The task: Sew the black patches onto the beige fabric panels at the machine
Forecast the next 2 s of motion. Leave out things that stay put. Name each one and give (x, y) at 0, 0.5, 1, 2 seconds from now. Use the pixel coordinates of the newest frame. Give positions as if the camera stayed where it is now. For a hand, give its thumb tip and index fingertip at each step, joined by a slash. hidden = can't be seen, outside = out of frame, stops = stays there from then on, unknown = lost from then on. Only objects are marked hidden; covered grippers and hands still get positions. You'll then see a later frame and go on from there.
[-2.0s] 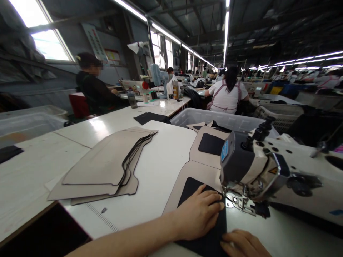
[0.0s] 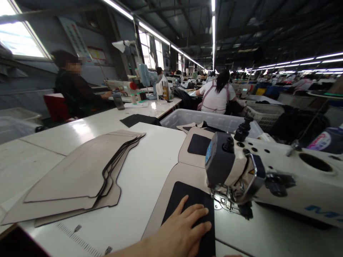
beige panel with black patch: (185, 218) (185, 201) (188, 190) (191, 183)
left hand: (202, 240)/(215, 228) (198, 231)/(212, 229) (201, 206)/(208, 209) (212, 226)/(220, 216)

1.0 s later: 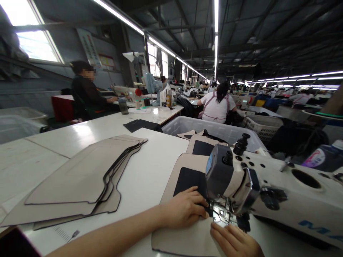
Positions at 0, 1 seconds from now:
beige panel with black patch: (188, 200) (191, 192)
left hand: (200, 217)/(207, 220) (211, 239)/(219, 229)
right hand: (230, 242)/(213, 231) (229, 230)/(216, 221)

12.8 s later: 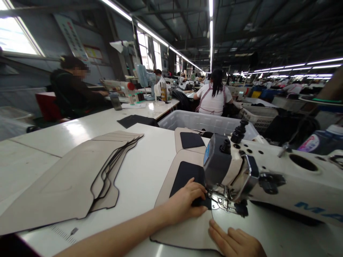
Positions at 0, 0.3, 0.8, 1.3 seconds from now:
beige panel with black patch: (185, 196) (186, 188) (186, 189) (185, 186)
left hand: (205, 211)/(207, 203) (204, 198)/(205, 191) (208, 231)/(211, 219) (210, 229)/(218, 214)
right hand: (222, 244)/(211, 229) (221, 227)/(210, 216) (227, 228)/(214, 215) (230, 220)/(215, 211)

